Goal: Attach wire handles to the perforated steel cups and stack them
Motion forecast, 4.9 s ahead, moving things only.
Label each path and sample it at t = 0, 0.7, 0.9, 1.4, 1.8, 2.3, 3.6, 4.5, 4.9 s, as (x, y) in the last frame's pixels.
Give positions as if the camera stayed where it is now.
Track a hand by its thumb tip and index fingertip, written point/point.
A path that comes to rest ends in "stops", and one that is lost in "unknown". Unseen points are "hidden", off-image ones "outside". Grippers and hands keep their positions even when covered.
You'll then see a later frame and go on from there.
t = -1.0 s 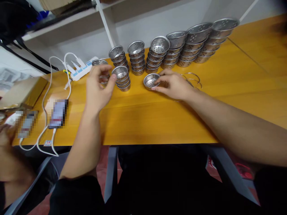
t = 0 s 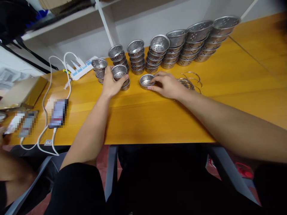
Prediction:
perforated steel cup: (147, 81) (148, 79) (146, 77) (142, 73) stops
perforated steel cup: (119, 71) (120, 67) (142, 71) (155, 83) (153, 81) (152, 82) hidden (155, 83) (154, 82)
curved wire handle: hidden hidden hidden hidden hidden (175, 68) (165, 75) (158, 76) (157, 78)
right hand: (145, 88)/(147, 86) (148, 86)/(149, 76) (149, 85)/(148, 77) (174, 78)/(170, 78) (174, 80)/(171, 84) (174, 68)/(168, 69) (158, 69)/(157, 67) (150, 75)/(153, 75) (153, 78)/(156, 80)

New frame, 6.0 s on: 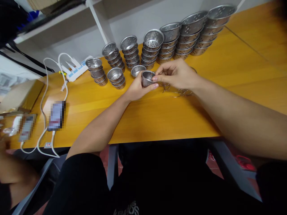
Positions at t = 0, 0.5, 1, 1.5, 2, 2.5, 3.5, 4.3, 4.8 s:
perforated steel cup: (137, 70) (137, 70) (137, 70) (139, 72) (144, 82) (145, 83) (137, 79) stops
perforated steel cup: (148, 78) (147, 75) (147, 74) (155, 61) (148, 72) (147, 74) (136, 69) stops
curved wire handle: (152, 79) (156, 73) hidden hidden hidden hidden hidden hidden hidden
left hand: (156, 87)/(151, 75) (157, 80)/(148, 68) (156, 80)/(146, 62) (150, 81)/(143, 70) (150, 83)/(141, 65) (151, 83)/(142, 65) (141, 73)/(131, 51) (123, 82)/(112, 72) (123, 80)/(112, 71)
right hand: (150, 83)/(155, 80) (152, 76)/(156, 76) (149, 84)/(149, 81) (156, 71)/(157, 70) (149, 82)/(152, 78) (146, 84)/(148, 81) (155, 81)/(152, 76) (143, 94)/(137, 88) (165, 76)/(164, 76)

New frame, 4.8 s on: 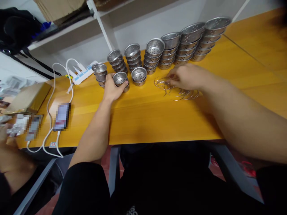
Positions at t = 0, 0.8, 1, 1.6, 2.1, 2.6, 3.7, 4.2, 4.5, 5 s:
perforated steel cup: (120, 79) (115, 75) (115, 74) (135, 83) (136, 84) (145, 87) (158, 80) stops
curved wire handle: hidden hidden hidden (169, 71) (158, 73) (162, 67) (165, 65) (164, 70) (163, 71) (162, 72)
left hand: (126, 84)/(116, 75) (122, 81)/(109, 68) (123, 80)/(109, 67) (142, 91)/(133, 76) (143, 94)/(135, 77) (154, 98)/(147, 80) (170, 88)/(158, 74) (171, 84)/(158, 70) stops
right hand: (166, 81)/(165, 80) (173, 79)/(170, 81) unknown

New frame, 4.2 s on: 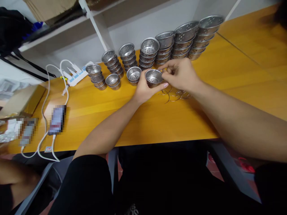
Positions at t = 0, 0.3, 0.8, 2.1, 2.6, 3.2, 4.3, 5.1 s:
perforated steel cup: (154, 78) (154, 78) (154, 78) (153, 80) (153, 80) (153, 78) (132, 69) (134, 70)
curved wire handle: (159, 70) (159, 71) (158, 72) (156, 81) (156, 81) hidden hidden hidden
left hand: (167, 84)/(154, 70) (166, 83)/(153, 70) (166, 83)/(154, 71) (160, 87)/(156, 75) (160, 87)/(155, 75) (161, 84)/(154, 72) (140, 72)/(124, 62) (142, 74)/(127, 62)
right hand: (154, 76)/(157, 73) (151, 73)/(157, 72) (155, 76)/(156, 76) (152, 82)/(160, 78) (152, 81)/(158, 78) (157, 75)/(159, 83) (156, 67)/(155, 73) (155, 70)/(156, 76)

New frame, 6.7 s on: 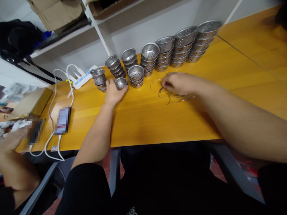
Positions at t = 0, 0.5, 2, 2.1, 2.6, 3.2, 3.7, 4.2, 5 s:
perforated steel cup: (121, 84) (121, 84) (134, 84) (134, 85) (137, 85) (140, 88) (143, 88) stops
curved wire handle: hidden hidden (162, 81) (161, 81) (157, 77) (152, 78) (149, 82) (149, 83) (147, 89)
left hand: (125, 89)/(117, 83) (125, 89)/(117, 83) (141, 92)/(133, 75) (142, 93)/(134, 78) (146, 92)/(138, 74) (149, 95)/(138, 79) (151, 97)/(142, 81) (154, 97)/(143, 82) (153, 99)/(146, 85)

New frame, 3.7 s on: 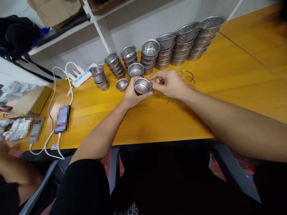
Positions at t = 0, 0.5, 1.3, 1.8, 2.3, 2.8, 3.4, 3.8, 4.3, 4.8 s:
perforated steel cup: (136, 70) (136, 70) (136, 70) (136, 70) (136, 70) (136, 70) (136, 71) (138, 74) (137, 77) (141, 83)
perforated steel cup: (143, 87) (144, 87) (144, 88) (144, 88) (142, 86) (141, 85) (151, 63) (150, 64) (145, 69) (143, 73)
curved wire handle: (149, 80) (149, 81) (147, 87) (148, 86) (144, 89) hidden hidden hidden hidden hidden
left hand: (150, 95)/(142, 79) (154, 95)/(143, 80) (153, 97)/(146, 83) (152, 97)/(146, 82) (149, 95)/(143, 80) (151, 94)/(141, 75) (142, 84)/(133, 69) (140, 82)/(134, 78) (145, 83)/(131, 64) (148, 87)/(138, 67)
right hand: (146, 85)/(148, 84) (146, 85)/(146, 83) (142, 92)/(150, 88) (143, 89)/(148, 85) (145, 93)/(144, 95) (146, 95)/(147, 88) (151, 75)/(156, 67) (149, 78)/(154, 67) (146, 82)/(148, 69) (144, 86)/(146, 73)

